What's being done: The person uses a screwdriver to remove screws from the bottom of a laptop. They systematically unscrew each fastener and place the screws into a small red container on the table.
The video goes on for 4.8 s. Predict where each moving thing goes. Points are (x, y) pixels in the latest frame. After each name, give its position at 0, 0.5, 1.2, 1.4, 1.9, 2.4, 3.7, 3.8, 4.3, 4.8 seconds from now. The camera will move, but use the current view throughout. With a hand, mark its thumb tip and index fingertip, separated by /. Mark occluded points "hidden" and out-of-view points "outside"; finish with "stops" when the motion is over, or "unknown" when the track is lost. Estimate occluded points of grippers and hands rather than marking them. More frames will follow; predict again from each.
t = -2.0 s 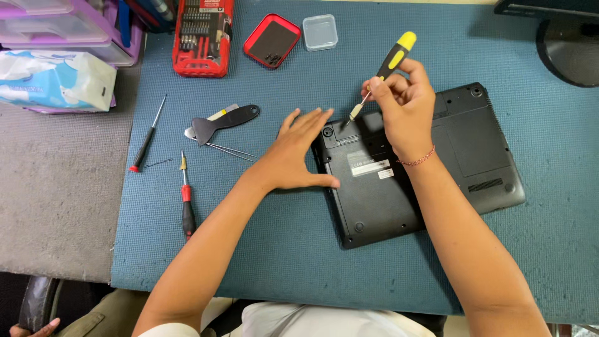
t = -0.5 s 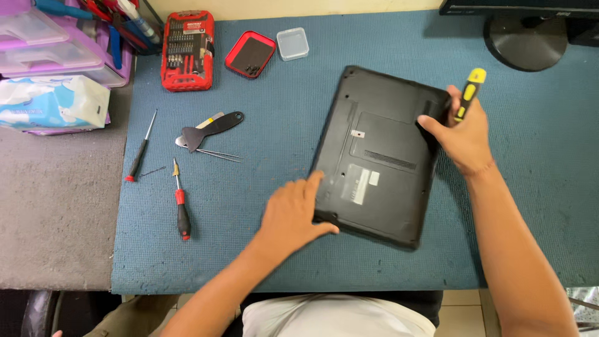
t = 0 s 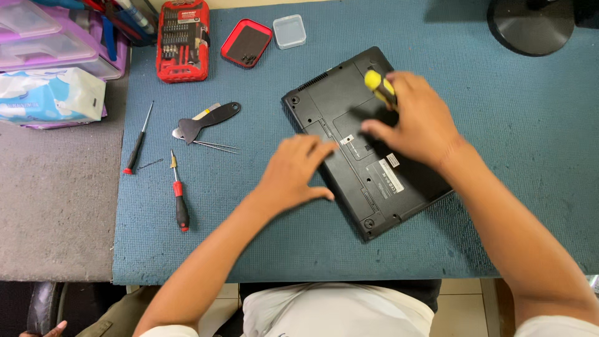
black laptop: (373, 143) (377, 139) (365, 88) (367, 87) (372, 90) (380, 81) (368, 89) (361, 95) (326, 100) (322, 97)
yellow and black screwdriver: (385, 93) (396, 198) (465, 105) (469, 108) (473, 101) (493, 108) (487, 114) (479, 117) (434, 131) (475, 100)
left hand: (333, 199)/(335, 144) (311, 158)/(289, 82) (313, 156)/(281, 101) (302, 152)/(281, 100) (322, 155)/(279, 100) (321, 148)/(296, 90) (309, 160)/(284, 103) (303, 162)/(279, 104) (263, 159)/(233, 99) (269, 162)/(231, 96)
right hand: (366, 127)/(390, 97) (369, 234)/(399, 204) (431, 141)/(461, 123) (438, 136)/(453, 113) (439, 110)/(468, 117) (445, 119)/(480, 115) (437, 127)/(474, 123) (429, 130)/(467, 132) (400, 151)/(411, 118) (473, 106)/(456, 106)

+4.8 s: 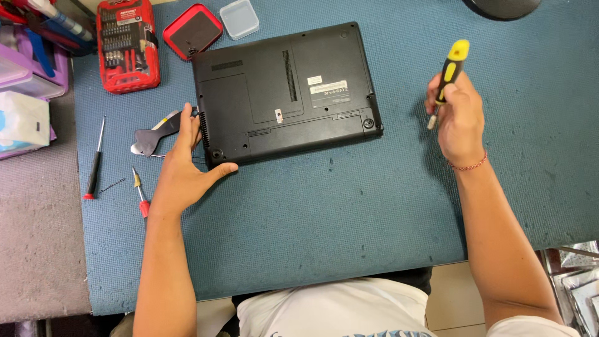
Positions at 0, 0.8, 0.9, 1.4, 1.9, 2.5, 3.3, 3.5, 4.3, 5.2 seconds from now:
yellow and black screwdriver: (448, 80) (407, 97) (407, 97) (398, 109) (398, 98) (395, 109) (407, 92) (398, 100) (403, 96) (401, 110)
left hand: (237, 171)/(184, 105) (235, 169)/(181, 100) (235, 169)/(178, 99) (371, 127)/(387, 93) (432, 98)/(399, 94) (447, 109)/(411, 100) (420, 87)/(435, 72) (454, 112)/(424, 70) (406, 64)/(408, 50) (405, 103)/(435, 95)
right hand: (447, 87)/(429, 87) (388, 110)/(399, 97) (387, 111)/(400, 100) (375, 127)/(404, 113) (376, 133)/(394, 98) (379, 129)/(386, 109) (390, 123)/(401, 86) (396, 113)/(392, 113) (401, 105)/(401, 82) (401, 118)/(397, 114)

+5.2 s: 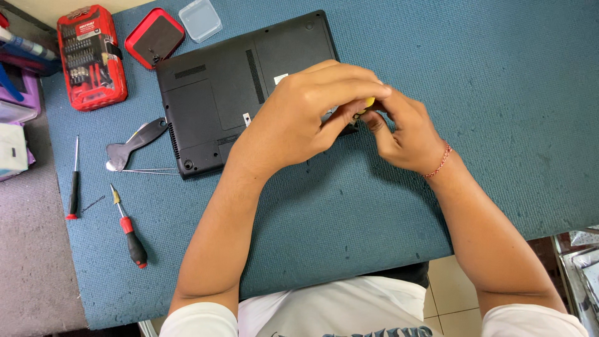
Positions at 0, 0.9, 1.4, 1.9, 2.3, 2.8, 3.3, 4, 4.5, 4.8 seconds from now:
yellow and black screwdriver: (363, 107) (365, 95) (360, 95) (380, 85) (427, 56) (409, 56) (376, 86) (394, 92) (403, 93) (416, 87)
left hand: (359, 103)/(387, 92) (366, 88)/(389, 71) (384, 103)/(385, 68) (368, 79)/(361, 39) (342, 62)/(348, 36) (255, 79)/(249, 48) (183, 118)/(163, 97) (184, 119)/(136, 96) (176, 124)/(120, 98) (181, 131)/(123, 93)
right hand: (370, 113)/(365, 109) (369, 104)/(360, 89) (346, 123)/(355, 105) (367, 102)/(379, 64) (420, 61)/(429, 30) (405, 71)/(405, 54) (347, 94)/(361, 88) (356, 103)/(384, 100) (364, 103)/(394, 95) (377, 96)/(408, 86)

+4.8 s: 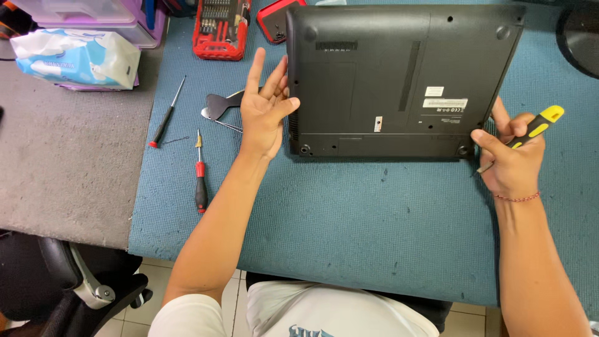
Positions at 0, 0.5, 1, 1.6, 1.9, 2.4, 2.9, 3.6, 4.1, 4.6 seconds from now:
black laptop: (395, 82) (394, 83) (380, 111) (382, 131) (388, 141) (401, 153) (404, 138) (385, 144) (385, 143) (388, 133)
yellow and black screwdriver: (526, 137) (514, 127) (515, 117) (456, 48) (471, 141) (457, 237) (525, 153) (465, 77) (450, 76) (511, 79)
left hand: (297, 103)/(260, 54) (296, 105)/(274, 58) (287, 114)/(269, 87) (307, 175)/(300, 180) (319, 196)/(289, 203) (386, 102)/(377, 72) (337, 103)/(322, 82) (356, 138)/(327, 98) (352, 127)/(332, 83) (327, 106)/(326, 72)
right hand: (479, 134)/(518, 133) (476, 133)/(508, 126) (474, 123)/(506, 122) (448, 68)/(455, 65) (441, 151)/(468, 159) (418, 243)/(454, 246) (487, 163)/(512, 154) (457, 83)/(462, 77) (442, 77)/(448, 71) (524, 74)/(509, 75)

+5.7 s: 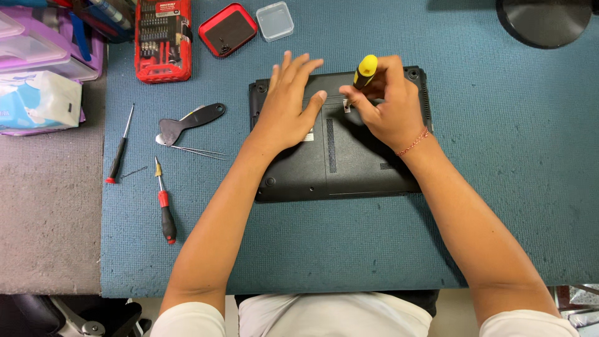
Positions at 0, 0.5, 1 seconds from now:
left hand: (322, 92)/(322, 63) (361, 81)/(388, 74) (361, 79)/(390, 73)
right hand: (342, 90)/(368, 73) (351, 93)/(364, 69) (354, 96)/(371, 72)

